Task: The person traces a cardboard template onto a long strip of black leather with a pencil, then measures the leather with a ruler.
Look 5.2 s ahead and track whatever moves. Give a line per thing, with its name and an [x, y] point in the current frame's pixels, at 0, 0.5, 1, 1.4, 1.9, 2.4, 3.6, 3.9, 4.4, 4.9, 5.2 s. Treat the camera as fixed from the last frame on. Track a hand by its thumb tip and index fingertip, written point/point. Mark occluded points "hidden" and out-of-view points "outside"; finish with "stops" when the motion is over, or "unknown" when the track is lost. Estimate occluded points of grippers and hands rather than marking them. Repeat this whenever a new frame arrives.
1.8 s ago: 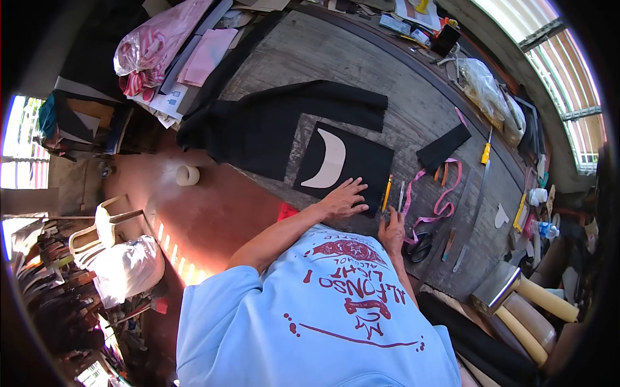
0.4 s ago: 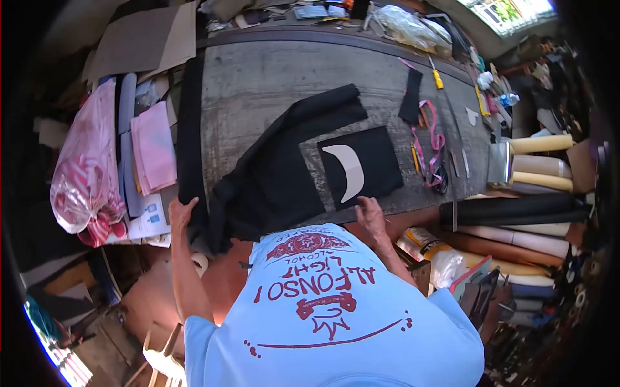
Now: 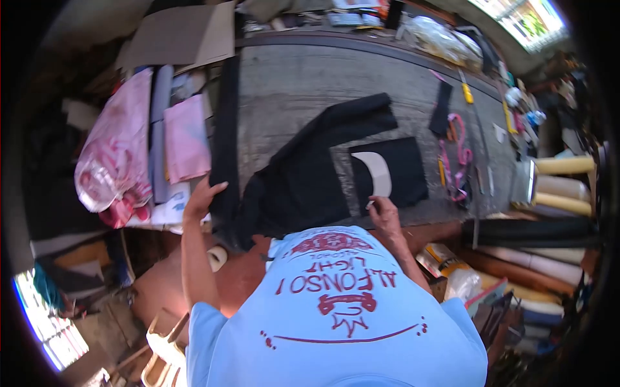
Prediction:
long black leather piece: [276, 193] [266, 207] [273, 200] [276, 201] [276, 205] [238, 257] [244, 274] [247, 284] [244, 310] [244, 349] [248, 368]
left hand: [225, 184]/[227, 173] [226, 171]/[231, 165] [249, 161]/[259, 159] [260, 163]/[276, 167] [260, 171]/[271, 155] [153, 326]/[103, 258] [201, 379]/[197, 373] outside outside outside outside
right hand: [370, 206]/[371, 198] [304, 217]/[300, 207] [262, 191]/[272, 188] [266, 191]/[267, 191] [280, 191]/[282, 189] [323, 140]/[314, 123] [341, 150]/[329, 131] [306, 174]/[312, 174] [305, 116]/[294, 117] [300, 150]/[291, 159] [299, 150]/[293, 163]

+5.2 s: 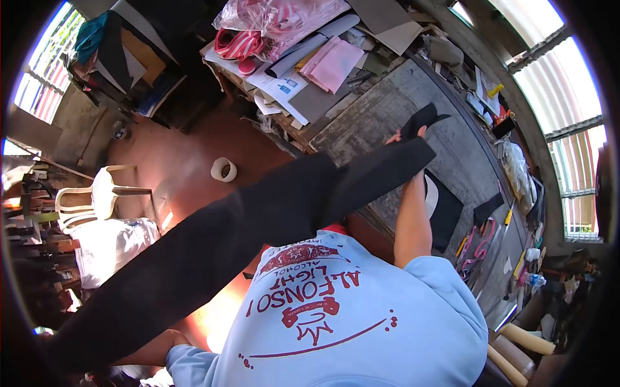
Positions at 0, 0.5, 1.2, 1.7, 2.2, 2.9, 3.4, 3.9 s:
long black leather piece: [254, 215] [250, 237] [260, 191] [271, 200] [238, 238] [298, 186] [337, 142] [304, 175]
left hand: [51, 328]/[40, 294] [56, 320]/[46, 300] [68, 274]/[62, 251] [56, 333]/[54, 329] [81, 340]/[76, 329] [168, 275]/[165, 255] [166, 227]/[171, 214] [102, 250]/[107, 254]
right hand: [415, 130]/[405, 134] [451, 104]/[452, 103] [422, 176]/[421, 174] [383, 147]/[396, 171] [437, 117]/[427, 108] [470, 77]/[459, 71] [500, 91]/[491, 85] [445, 120]/[436, 115]

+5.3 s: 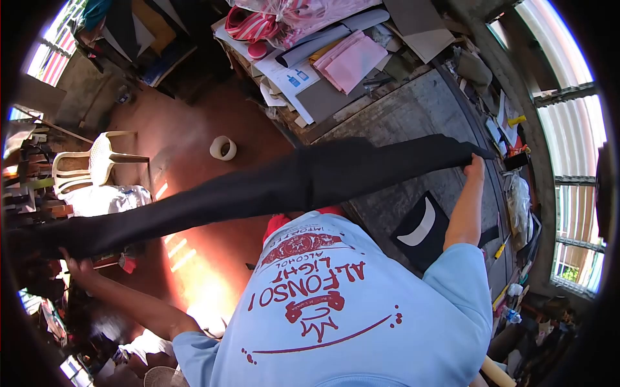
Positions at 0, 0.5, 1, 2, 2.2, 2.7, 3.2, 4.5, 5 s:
long black leather piece: [281, 186] [302, 223] [342, 178] [267, 167] [242, 157] [237, 153] [303, 152] [343, 133] [318, 139]
left hand: [60, 241]/[64, 230] [66, 236]/[68, 226] [110, 180]/[118, 182] [125, 141]/[127, 142] [125, 128]/[127, 131] [127, 121]/[139, 101] [158, 119]/[169, 116] [147, 112]/[150, 106] [157, 100]/[175, 96]
right hand: [472, 151]/[469, 151] [484, 167]/[479, 164] [486, 166]/[486, 177] [396, 193]/[388, 161] [350, 179]/[349, 150] [198, 154]/[201, 141] [303, 134]/[313, 114] [468, 183]/[471, 170] [352, 163]/[363, 129]

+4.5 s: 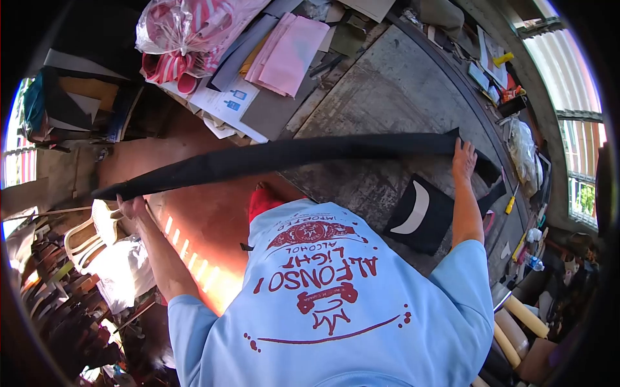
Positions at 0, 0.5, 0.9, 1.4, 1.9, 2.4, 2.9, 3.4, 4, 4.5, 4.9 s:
long black leather piece: [295, 153] [272, 168] [271, 168] [264, 192] [444, 249] [415, 204] [435, 216] [441, 337] [407, 374] [442, 385] outside
left hand: [116, 192]/[117, 185] [119, 180]/[132, 167] [115, 194]/[107, 183] [51, 169]/[49, 159] unknown
right hand: [460, 152]/[460, 136] [316, 181]/[316, 141] [306, 181]/[299, 145] [286, 203]/[290, 184] [337, 244]/[339, 230] [328, 237]/[337, 238] [370, 252]/[385, 253] [345, 378]/[373, 386] outside outside outside

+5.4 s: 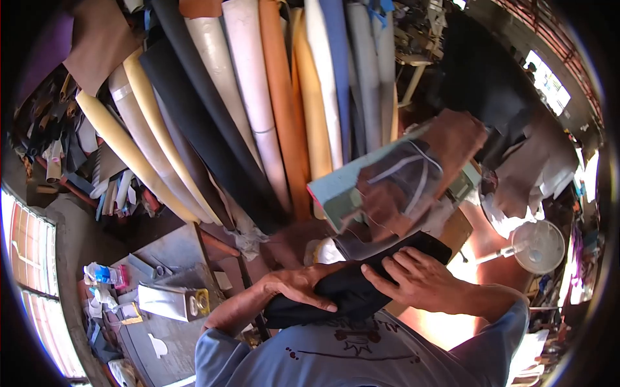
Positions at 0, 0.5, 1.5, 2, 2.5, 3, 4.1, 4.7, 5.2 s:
long black leather piece: [354, 285] [196, 154] outside outside outside hidden hidden hidden hidden
left hand: [338, 312]/[358, 271] [174, 172]/[205, 142] outside outside outside outside outside outside [374, 131]/[391, 127]
right hand: [394, 280]/[365, 266] [236, 133]/[197, 125] outside outside outside outside [236, 20]/[240, 19] [235, 93]/[230, 95] [250, 240]/[244, 218]

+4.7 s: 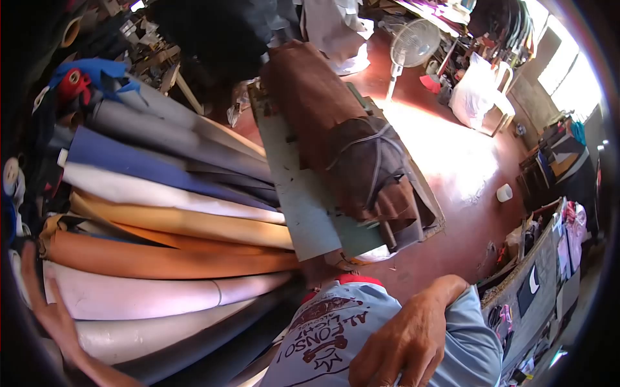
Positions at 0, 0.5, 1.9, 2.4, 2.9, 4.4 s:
dark mesh cap crown with gray seams: [366, 164] [366, 164] hidden [540, 173] [555, 213] [553, 270]
small black leather scrap: hidden hidden [508, 350] [508, 350] [508, 350] [552, 324]
left hand: [44, 272]/[32, 247] [367, 196]/[368, 170] unknown
right hand: outside [527, 330]/[516, 339] unknown

